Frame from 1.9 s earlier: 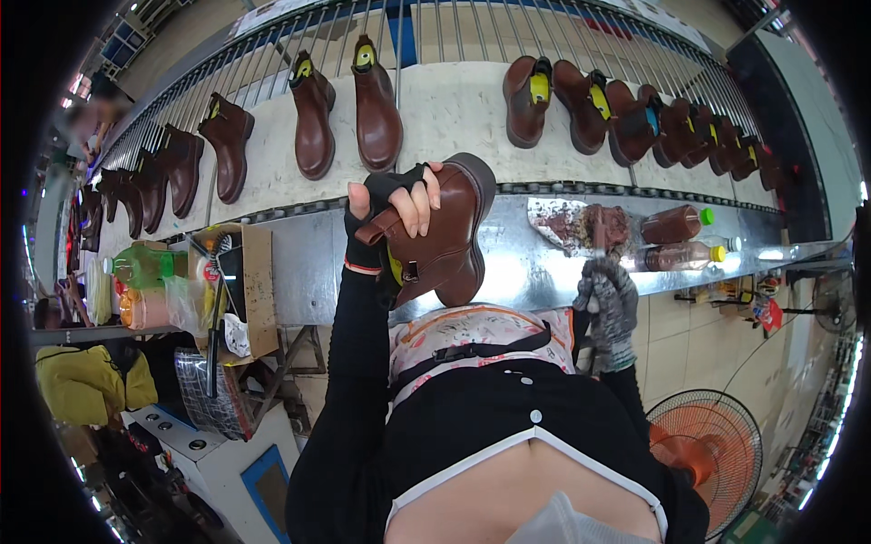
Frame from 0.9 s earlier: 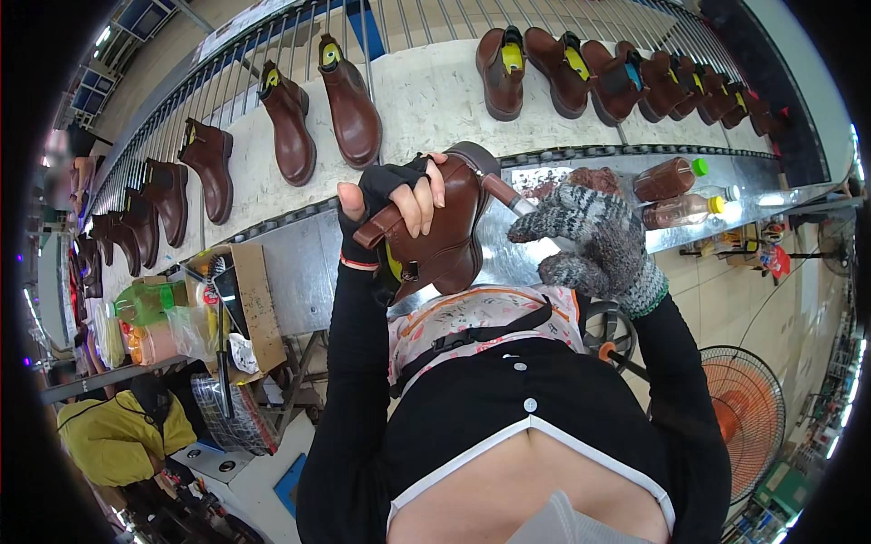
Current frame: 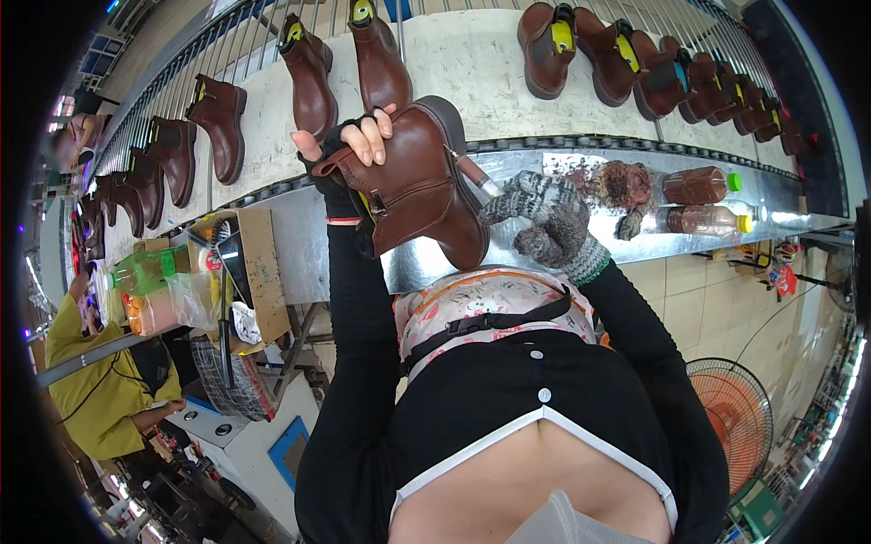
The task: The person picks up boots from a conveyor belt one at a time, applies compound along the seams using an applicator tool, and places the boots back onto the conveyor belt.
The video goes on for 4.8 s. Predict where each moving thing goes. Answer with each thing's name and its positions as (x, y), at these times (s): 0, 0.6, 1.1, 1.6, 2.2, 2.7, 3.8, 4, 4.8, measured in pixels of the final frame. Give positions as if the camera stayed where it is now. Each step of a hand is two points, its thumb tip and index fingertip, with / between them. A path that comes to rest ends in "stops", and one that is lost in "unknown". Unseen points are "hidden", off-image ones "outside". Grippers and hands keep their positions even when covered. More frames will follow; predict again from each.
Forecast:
brown leather ankle boot: (412, 184) (400, 180) (394, 177) (410, 167) (423, 178) (447, 202) (484, 185) (483, 160) (490, 45)
syringe applicator with brown compound: (483, 182) (477, 206) (504, 232) (527, 230) (546, 217) (534, 208) (576, 266) (638, 232) (627, 232)
left hand: (288, 137)/(359, 167) (277, 141)/(339, 159) (268, 146)/(326, 151) (282, 135)/(340, 117) (349, 156)/(311, 151) (417, 240)/(377, 218) (465, 210)/(472, 200) (458, 176)/(466, 163) (548, 99)/(523, 61)
right hand: (504, 228)/(490, 207) (509, 230)/(492, 229) (535, 237)/(516, 249) (568, 220)/(528, 237) (600, 200)/(546, 213) (558, 206)/(529, 215) (597, 307)/(580, 294) (622, 259)/(643, 226) (622, 253)/(632, 227)

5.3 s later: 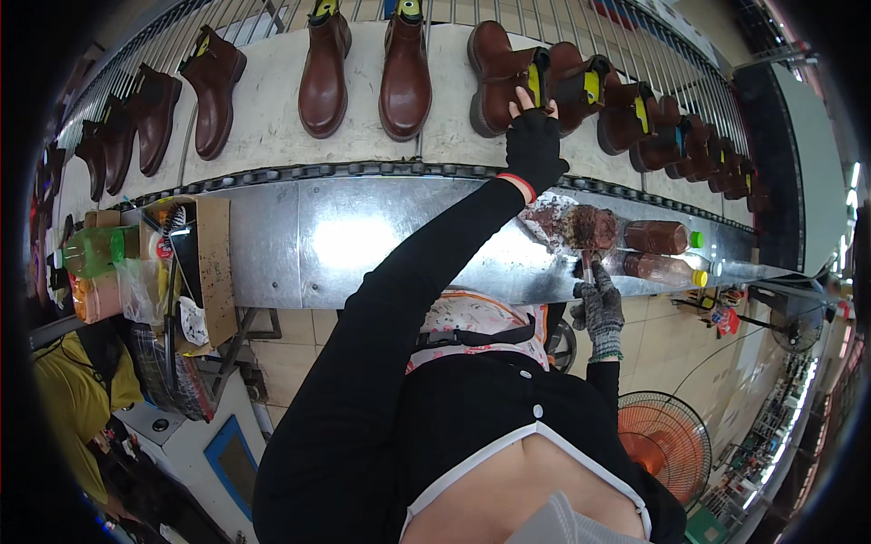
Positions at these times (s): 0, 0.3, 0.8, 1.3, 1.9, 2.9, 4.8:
brown leather ankle boot: (506, 82) (517, 82) (532, 86) stops
brown leather ankle boot: (406, 76) (406, 76) (406, 76) (406, 76) (406, 76) (406, 76) (439, 70)
syringe applicator with brown compound: (588, 267) (588, 267) (585, 268) (584, 271) (583, 269) (585, 273) (501, 208)
left hand: (561, 159)/(552, 101) (569, 160)/(570, 111) (573, 165)/(576, 136) (574, 170)/(577, 117) (535, 176)/(529, 127) (484, 218)/(492, 190) (456, 74)/(425, 65)
right hand: (584, 289)/(594, 266) (583, 288)/(594, 266) (578, 289)/(590, 268) (577, 289)/(590, 267) (576, 290)/(588, 266) (580, 290)/(595, 271) (486, 221)/(493, 209)

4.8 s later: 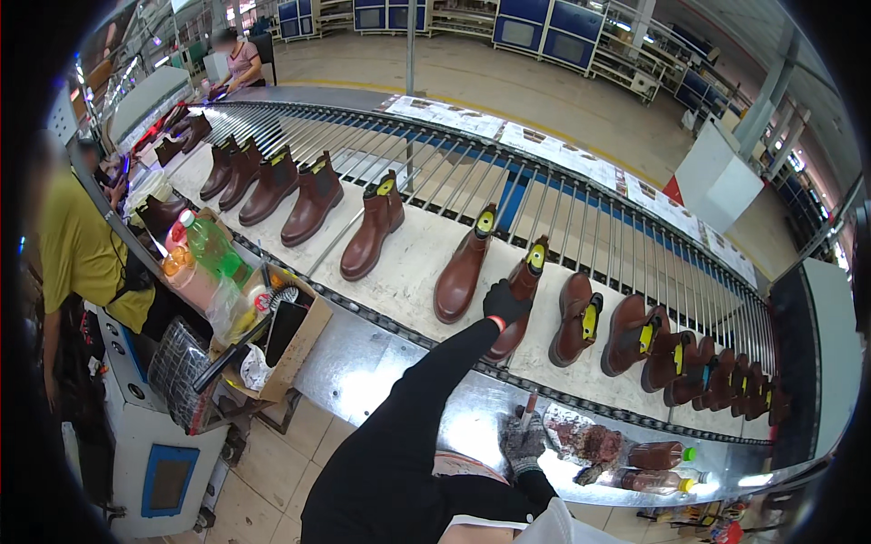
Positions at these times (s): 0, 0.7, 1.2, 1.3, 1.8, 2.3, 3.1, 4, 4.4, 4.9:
brown leather ankle boot: (517, 299) (462, 395) (456, 402) (456, 399) (477, 412) (484, 427) (485, 427) (443, 372) (434, 364) (432, 359)
syringe applicator with brown compound: (527, 415) (542, 435) (569, 478) (560, 483) (567, 477) (555, 455) (541, 452) (492, 407) (488, 422) (490, 436)
left hand: (528, 302)/(508, 287) (482, 389)/(472, 357) (509, 326)/(513, 350) (508, 325)/(507, 351) (400, 372)/(458, 403) (398, 398)/(456, 428) (398, 399)/(454, 430) (367, 298)/(420, 339) (365, 282)/(412, 314) (367, 273)/(413, 297)
right hand: (512, 420)/(520, 414) (535, 440)/(565, 422) (562, 491)/(579, 479) (561, 490)/(580, 475) (556, 489)/(564, 483) (548, 492)/(554, 469) (522, 506)/(538, 472) (497, 442)/(487, 433) (495, 445)/(486, 442) (505, 447)/(486, 448)

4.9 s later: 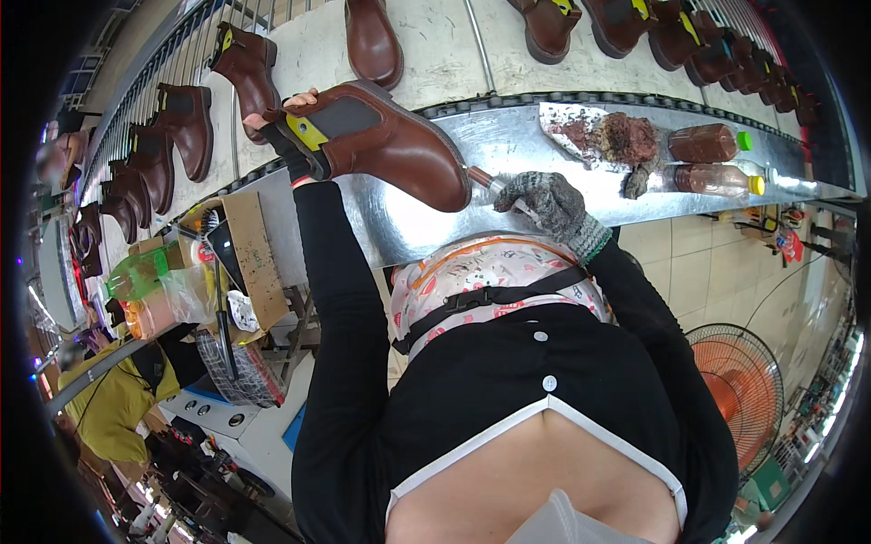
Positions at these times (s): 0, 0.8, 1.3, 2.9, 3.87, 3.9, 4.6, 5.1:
brown leather ankle boot: (381, 143) (392, 138) (407, 147) (446, 179) (450, 165) (450, 163) outside (500, 3)
syringe applicator with brown compound: (495, 186) (517, 196) (540, 177) (530, 208) (582, 237) (593, 232) (602, 181) (604, 188)
left hand: (245, 130)/(306, 103) (286, 99)/(311, 89) (310, 138)/(309, 127) (453, 253)/(438, 215) (446, 220)/(447, 191) (444, 220)/(446, 192) (476, 15)/(458, 13) (444, 2)/outside
right hand: (520, 191)/(502, 202) (526, 200)/(516, 199) (566, 164)/(536, 177) (562, 195)/(534, 212) (626, 254)/(587, 255) (629, 239)/(598, 233) (575, 188)/(583, 181) (579, 192)/(586, 186)

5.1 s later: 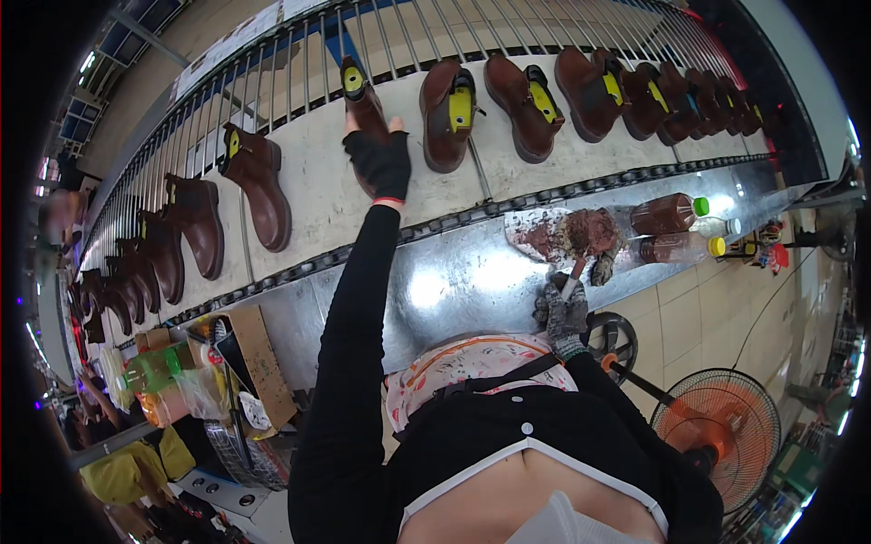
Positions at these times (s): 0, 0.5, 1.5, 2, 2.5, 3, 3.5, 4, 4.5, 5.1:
brown leather ankle boot: (363, 112) (376, 131) (380, 282) (394, 279) (380, 301) (421, 306) (422, 320) (415, 314) (410, 308) (379, 286)
syringe applicator with brown compound: (573, 279) (573, 279) (572, 290) (570, 287) (576, 286) (564, 294) (516, 299) (504, 302) (482, 284) (433, 281)
left hand: (410, 122)/(359, 111) (398, 149)/(351, 134) (323, 275)/(337, 257) (343, 227)/(381, 198) (270, 269)/(335, 297) (301, 288)/(381, 316) (312, 293)/(395, 330) unknown
right hand: (549, 287)/(556, 279) (550, 286)/(554, 278) (548, 299)/(559, 282) (562, 301)/(570, 274) (565, 298)/(573, 278) (571, 313)/(567, 300) (528, 371)/(520, 325) (517, 375)/(508, 327) (510, 344)/(497, 313) (457, 322)/(440, 307)

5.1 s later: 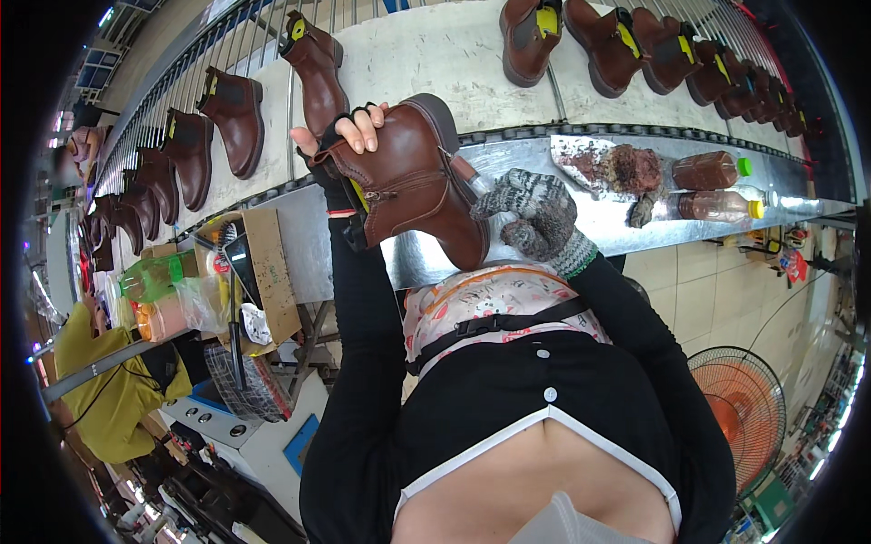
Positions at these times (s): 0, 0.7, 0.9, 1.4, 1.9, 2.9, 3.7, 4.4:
brown leather ankle boot: (412, 184) (401, 180) (400, 179) (401, 174) (423, 164) (455, 194) (489, 199) (493, 179)
syringe applicator with brown compound: (475, 180) (467, 201) (475, 206) (506, 224) (536, 227) (547, 207) (564, 242) (587, 254)
left hand: (290, 134)/(355, 156) (283, 138)/(335, 154) (284, 137)/(333, 152) (277, 136)/(332, 138) (303, 117)/(350, 102) (416, 224)/(366, 211) (482, 244)/(474, 212) (453, 192)/(467, 183)
right hand: (495, 227)/(479, 209) (493, 234)/(479, 227) (501, 239)/(488, 232) (533, 243)/(521, 245) (556, 222)/(537, 239) (557, 207)/(539, 210) (593, 260)/(572, 267) (606, 285)/(594, 279)

